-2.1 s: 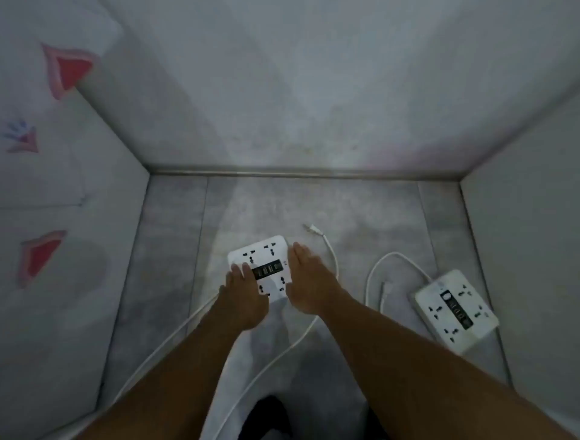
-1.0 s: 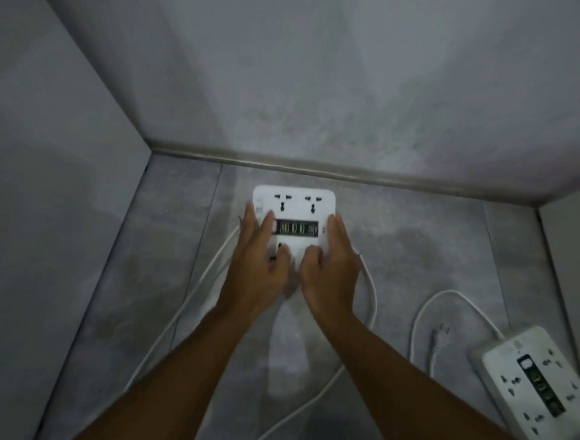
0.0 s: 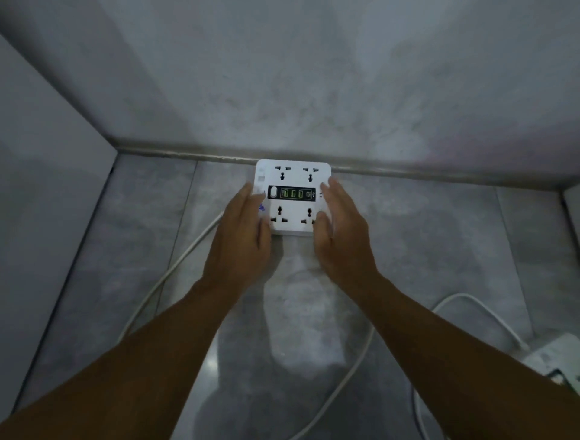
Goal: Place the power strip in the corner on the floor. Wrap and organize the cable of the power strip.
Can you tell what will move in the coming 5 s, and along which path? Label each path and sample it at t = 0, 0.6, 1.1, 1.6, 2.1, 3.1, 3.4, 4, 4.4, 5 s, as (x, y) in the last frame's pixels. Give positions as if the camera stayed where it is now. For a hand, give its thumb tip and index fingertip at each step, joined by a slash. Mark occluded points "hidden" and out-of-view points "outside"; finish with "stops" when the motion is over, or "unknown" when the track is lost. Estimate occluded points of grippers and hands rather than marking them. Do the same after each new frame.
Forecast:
white power cable with plug: (352, 370) (352, 370) (352, 370) (363, 319) (366, 163) (331, 214) (321, 204) (303, 225) (301, 227) (294, 221)
left hand: (267, 218)/(263, 196) (275, 226)/(268, 193) (329, 271)/(345, 245) (288, 184)/(280, 191) (343, 189)/(342, 219) (306, 156)/(323, 180) (280, 168)/(294, 193) (288, 190)/(296, 219) (308, 213)/(315, 236) (312, 194)/(309, 220)
right hand: (320, 216)/(321, 191) (313, 235)/(306, 197) (386, 273)/(380, 248) (357, 228)/(347, 233) (372, 146)/(364, 160) (350, 225)/(331, 213) (365, 213)/(355, 199) (348, 182)/(361, 192) (312, 184)/(333, 175) (364, 144)/(360, 137)

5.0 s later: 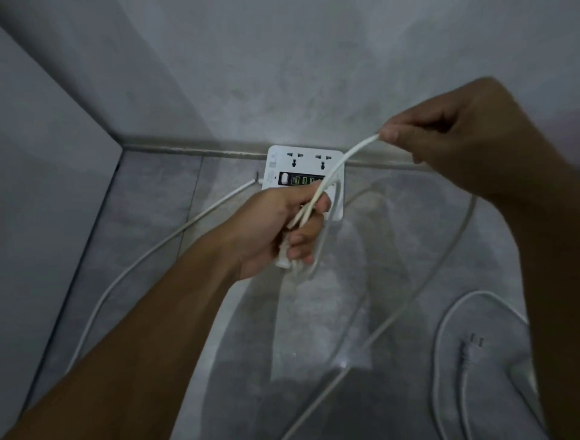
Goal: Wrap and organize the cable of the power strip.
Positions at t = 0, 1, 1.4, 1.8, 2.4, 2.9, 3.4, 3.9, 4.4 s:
white power cable with plug: (313, 209) (290, 191) (287, 178) (275, 161) (268, 162) (331, 196) (320, 207) (314, 206) (330, 221)
left hand: (325, 185)/(323, 212) (239, 154)/(228, 169) (239, 145)/(229, 154) (221, 111)/(231, 127) (240, 96)/(267, 123) (323, 156)/(322, 192) (324, 169)/(327, 199) (321, 160)/(323, 196) (323, 153)/(333, 188)
right hand: (380, 130)/(376, 122) (402, 162)/(426, 189) (420, 222)/(400, 190) (340, 242)/(323, 228) (354, 202)/(340, 191) (399, 74)/(406, 79) (346, 144)/(336, 132) (326, 157)/(322, 141) (338, 137)/(337, 157)

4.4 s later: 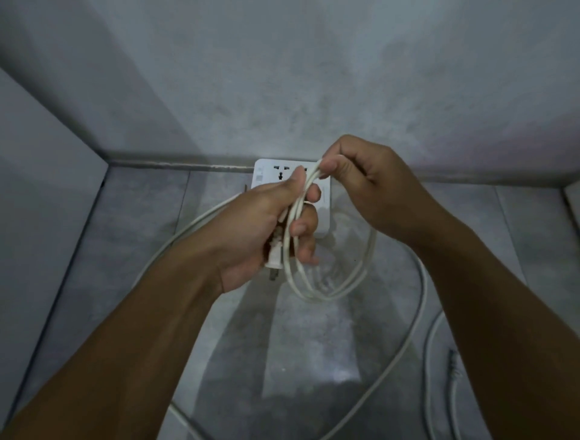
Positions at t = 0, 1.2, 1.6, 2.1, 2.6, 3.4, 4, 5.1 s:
white power cable with plug: (317, 236) (226, 161) (228, 164) (297, 196) (316, 219) (295, 199) (258, 171) (262, 156)
left hand: (309, 168)/(319, 202) (170, 137)/(178, 145) (185, 116)/(224, 129) (275, 136)/(298, 170) (305, 159)/(306, 190) (254, 143)/(252, 167) (167, 113)/(173, 129) (177, 100)/(163, 121)
right hand: (323, 152)/(323, 171) (359, 233)/(338, 207) (315, 222)/(302, 225) (330, 213)/(340, 181) (333, 144)/(326, 148) (344, 165)/(335, 197) (314, 232)/(300, 189) (336, 232)/(324, 226)

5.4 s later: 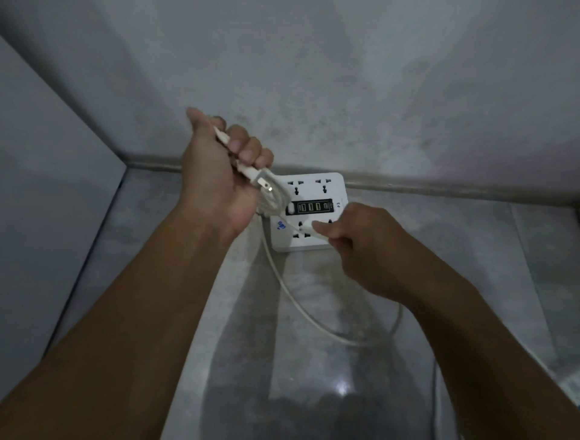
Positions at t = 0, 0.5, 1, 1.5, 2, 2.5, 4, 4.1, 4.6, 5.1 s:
white power cable with plug: (270, 191) (294, 268) (307, 251) (297, 269) (289, 257) (284, 249) (279, 237) (267, 229) stops
left hand: (197, 105)/(223, 125) (308, 158)/(307, 203) (317, 141)/(322, 182) (272, 209)/(275, 192) (249, 214)/(256, 212) (245, 213)/(250, 209) (276, 275)/(269, 220) (277, 263)/(267, 211) (318, 181)/(313, 145) outside
right hand: (333, 235)/(311, 218) (293, 201)/(319, 170) (339, 175)/(335, 191) (336, 204)/(328, 219) (320, 201)/(317, 189) (292, 259)/(314, 209) (292, 258)/(301, 220) (297, 255)/(300, 213) (349, 214)/(338, 168) outside

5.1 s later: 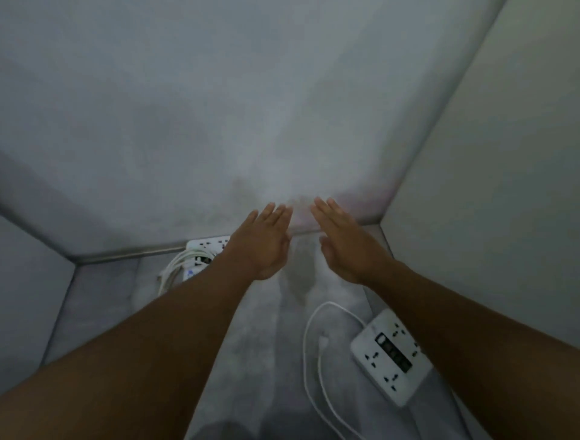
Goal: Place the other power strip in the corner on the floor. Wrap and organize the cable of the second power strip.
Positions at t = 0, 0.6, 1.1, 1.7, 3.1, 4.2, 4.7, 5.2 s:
white power strip: (392, 355) (393, 352) (389, 337) (331, 244) stops
white power cable with plug: (314, 358) (314, 358) (314, 358) (314, 358) (314, 358) (341, 248) (324, 246) (339, 261)
left hand: (290, 231)/(289, 204) (372, 345)/(369, 314) (366, 338)/(354, 312) (319, 255)/(313, 248) (326, 310)/(322, 302) (327, 243)/(331, 266) (301, 233)/(312, 239) (329, 239)/(329, 257)
right hand: (324, 237)/(317, 204) (388, 364)/(398, 341) (384, 348)/(416, 338) (339, 249)/(349, 231) (352, 292)/(345, 272) (352, 249)/(365, 262) (352, 267)/(358, 281) (355, 256)/(356, 259)

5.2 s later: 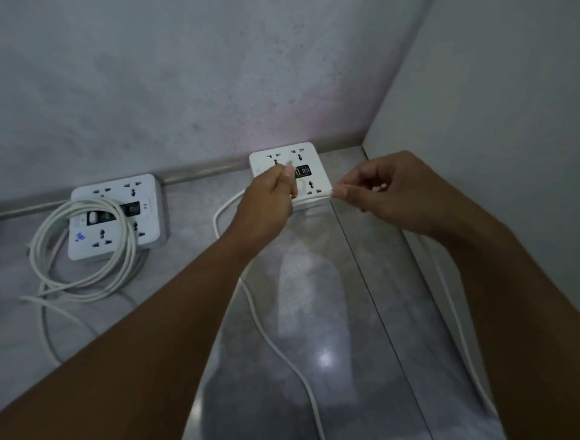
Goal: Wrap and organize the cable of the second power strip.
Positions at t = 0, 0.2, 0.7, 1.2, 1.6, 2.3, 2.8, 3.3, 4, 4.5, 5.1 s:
white power cable with plug: (308, 198) (310, 192) (294, 195) (298, 200) (288, 197) (288, 206) (272, 173) (262, 191) (206, 215) (258, 174) (271, 167)
left hand: (290, 164)/(293, 193) (310, 164)/(317, 196) (286, 161)/(299, 189) (298, 159)/(297, 199) (283, 158)/(278, 200) (281, 171)/(283, 212) (237, 139)/(281, 151) (238, 120)/(234, 134) (170, 132)/(154, 159) (250, 138)/(250, 171) (259, 124)/(298, 156)
right hand: (334, 187)/(336, 192) (317, 175)/(321, 182) (321, 166)/(336, 178) (320, 180)/(325, 170) (344, 163)/(348, 180) (309, 180)/(307, 197) (301, 182)/(299, 172) (293, 251)/(299, 279) (333, 220)/(370, 249) (325, 145)/(316, 144) (275, 162)/(274, 140)

